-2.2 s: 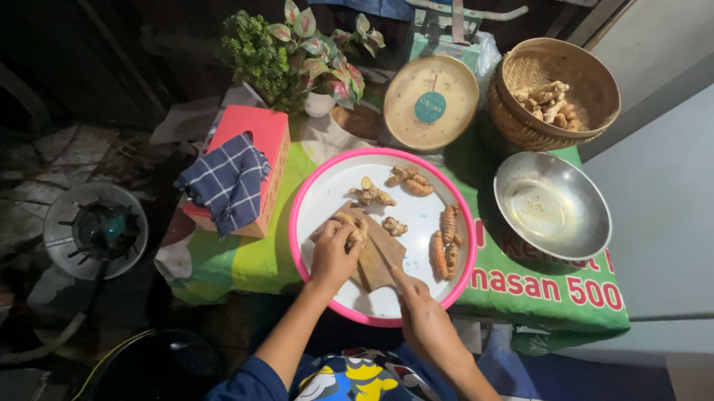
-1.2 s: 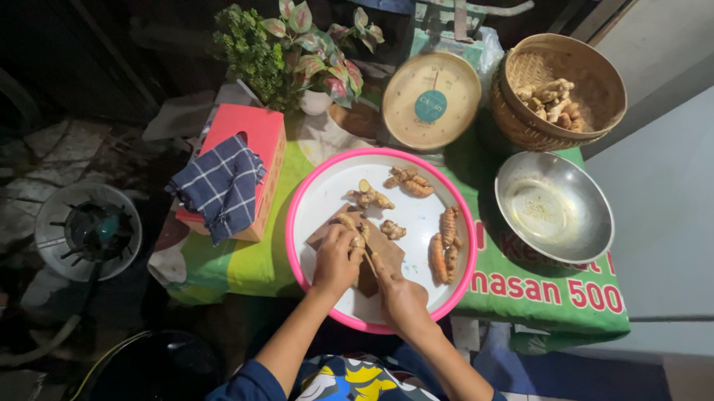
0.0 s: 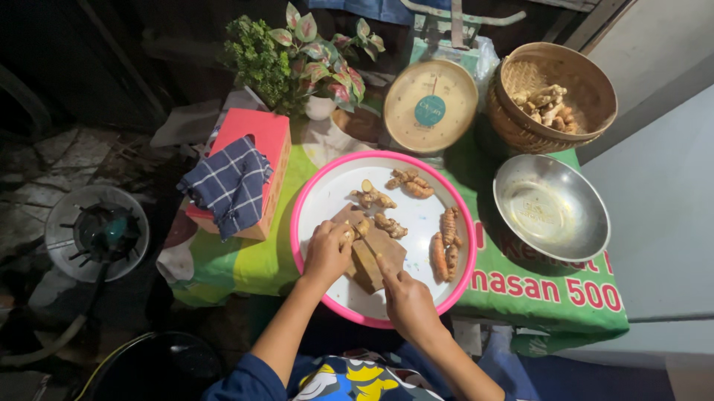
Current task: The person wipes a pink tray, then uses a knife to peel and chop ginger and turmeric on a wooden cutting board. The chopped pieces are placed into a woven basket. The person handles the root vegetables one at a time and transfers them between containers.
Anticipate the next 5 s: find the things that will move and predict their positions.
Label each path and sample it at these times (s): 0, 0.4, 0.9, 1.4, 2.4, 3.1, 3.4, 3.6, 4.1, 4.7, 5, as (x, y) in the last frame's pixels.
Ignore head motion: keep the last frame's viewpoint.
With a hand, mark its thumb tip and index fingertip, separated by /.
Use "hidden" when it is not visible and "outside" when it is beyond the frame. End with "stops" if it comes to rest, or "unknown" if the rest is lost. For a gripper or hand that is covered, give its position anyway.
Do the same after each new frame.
kitchen knife: (377, 258) (374, 258) (370, 253) (364, 237) (368, 248) (362, 240) (354, 230) (354, 231) (365, 257) (367, 256) (357, 235)
right hand: (387, 285)/(379, 255) (387, 291)/(379, 256) (381, 286)/(371, 248) (377, 266)/(370, 236) (378, 283)/(375, 252) (370, 265)/(364, 238) (364, 256)/(358, 230) (359, 258)/(357, 239) (371, 275)/(367, 255) (369, 269)/(366, 250) (356, 255)/(354, 238)

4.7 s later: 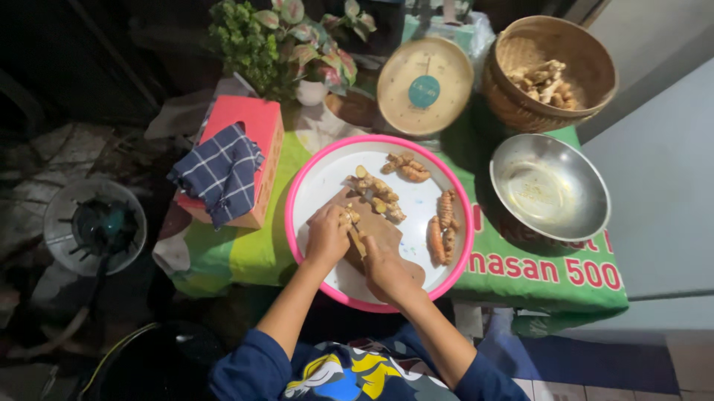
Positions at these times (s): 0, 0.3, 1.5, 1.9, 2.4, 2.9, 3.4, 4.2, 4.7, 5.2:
kitchen knife: (363, 243) (352, 222) (382, 233) (371, 237) (367, 236) (363, 231) (357, 224) (398, 227) (387, 228) (414, 212)
stubby ginger piece: (349, 217) (348, 219) (353, 216) (345, 212) (344, 216) (343, 215) (346, 213) (351, 204) (347, 217) (350, 188)
left hand: (345, 225)/(343, 215) (345, 226)/(345, 220) (349, 216)/(348, 206) (351, 218)/(343, 204) (348, 222)/(343, 209) (347, 221)/(342, 209) (347, 221)/(341, 210) (359, 231)/(345, 196) (350, 239)/(341, 214) (374, 241)/(355, 200)
right hand: (365, 256)/(362, 237) (352, 242)/(349, 226) (385, 259)/(385, 230) (380, 262)/(375, 236) (378, 264)/(373, 239) (372, 254)/(366, 233) (367, 246)/(357, 229) (396, 252)/(403, 243) (392, 253)/(400, 249) (403, 238)/(419, 242)

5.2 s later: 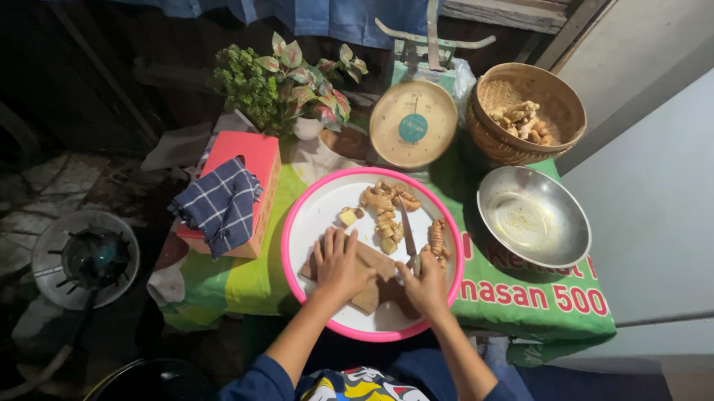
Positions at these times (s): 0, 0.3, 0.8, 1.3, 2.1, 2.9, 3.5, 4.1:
kitchen knife: (409, 239) (389, 198) (395, 198) (379, 237) (370, 278) (374, 275) (372, 263) (422, 251)
branched ginger root: (378, 200) (371, 201) (369, 213) (356, 254) (355, 251) (367, 256) (359, 260) (346, 246)
small knobby ginger piece: hidden hidden hidden hidden hidden hidden (378, 289) (415, 245)
left hand: (372, 269)/(353, 228) (373, 279)/(352, 240) (370, 263)/(350, 240) (349, 251)/(351, 238) (355, 258)/(350, 239) (362, 267)/(358, 246) (361, 269)/(358, 248) (344, 255)/(334, 237)
right hand: (399, 265)/(415, 269) (379, 214)/(393, 198) (375, 222)/(389, 206) (362, 260)/(371, 241) (364, 266)/(367, 245) (370, 260)/(368, 258) (377, 254)/(374, 264) (432, 235)/(410, 239)

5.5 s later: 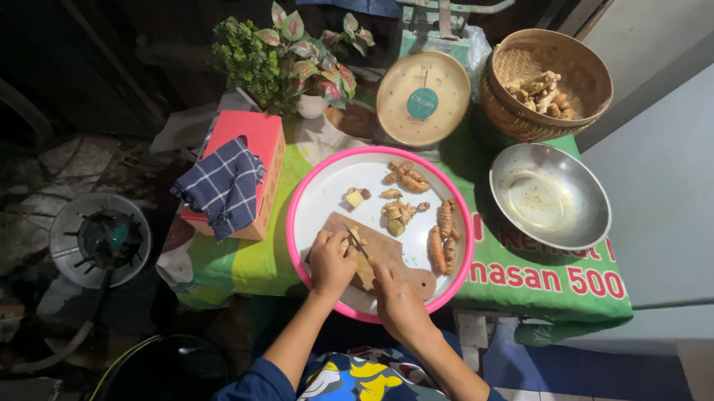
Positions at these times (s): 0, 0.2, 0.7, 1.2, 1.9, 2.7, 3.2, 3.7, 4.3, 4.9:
kitchen knife: (368, 260) (367, 258) (361, 248) (349, 233) (364, 261) (375, 260) (378, 249) (370, 258) (368, 255) (361, 247)
right hand: (377, 286)/(371, 261) (377, 287)/(372, 264) (372, 276)/(367, 255) (354, 264)/(354, 245) (374, 281)/(373, 269) (394, 283)/(393, 266) (390, 274)/(385, 253) (382, 282)/(377, 262) (383, 285)/(375, 265) (370, 269)/(366, 254)

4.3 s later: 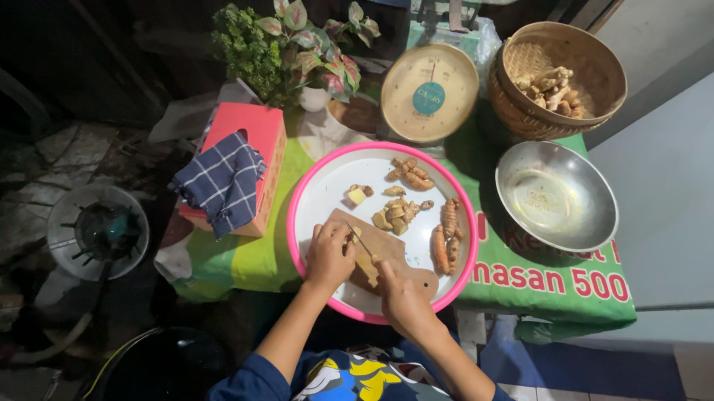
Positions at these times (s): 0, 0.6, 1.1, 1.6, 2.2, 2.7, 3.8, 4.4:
kitchen knife: (369, 253) (362, 244) (353, 237) (360, 243) (389, 248) (372, 235) (360, 243) (344, 215)
wooden cutting board: (367, 253) (367, 253) (367, 253) (367, 253) (367, 259) (355, 232) stops
branched ginger root: (347, 236) (348, 238) (350, 239) (353, 235) (339, 230) (342, 223) stops
left hand: (349, 242)/(348, 235) (349, 243)/(347, 238) (349, 243)/(348, 237) (351, 239)/(349, 234) (338, 238)/(338, 225) (349, 231)/(343, 214) stops
right hand: (384, 283)/(377, 263) (371, 267)/(367, 252) (364, 261)/(361, 251) (372, 267)/(368, 256) (391, 290)/(401, 245) (369, 271)/(393, 249) (367, 261)/(362, 233) (360, 240)/(350, 217)

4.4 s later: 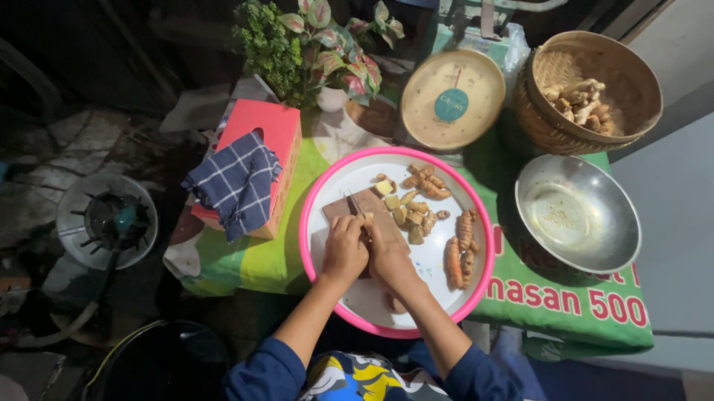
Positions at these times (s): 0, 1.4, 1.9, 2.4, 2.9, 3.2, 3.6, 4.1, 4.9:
kitchen knife: (361, 221) (379, 253) (379, 252) (367, 235) (374, 247) (387, 255) (380, 254) (375, 251) (359, 230)
right hand: (376, 247)/(368, 223) (390, 289)/(384, 257) (385, 282)/(383, 253) (375, 258)/(371, 237) (385, 275)/(382, 253) (399, 278)/(396, 261) (390, 287)/(389, 262) (384, 281)/(382, 258) (368, 252)/(362, 234)

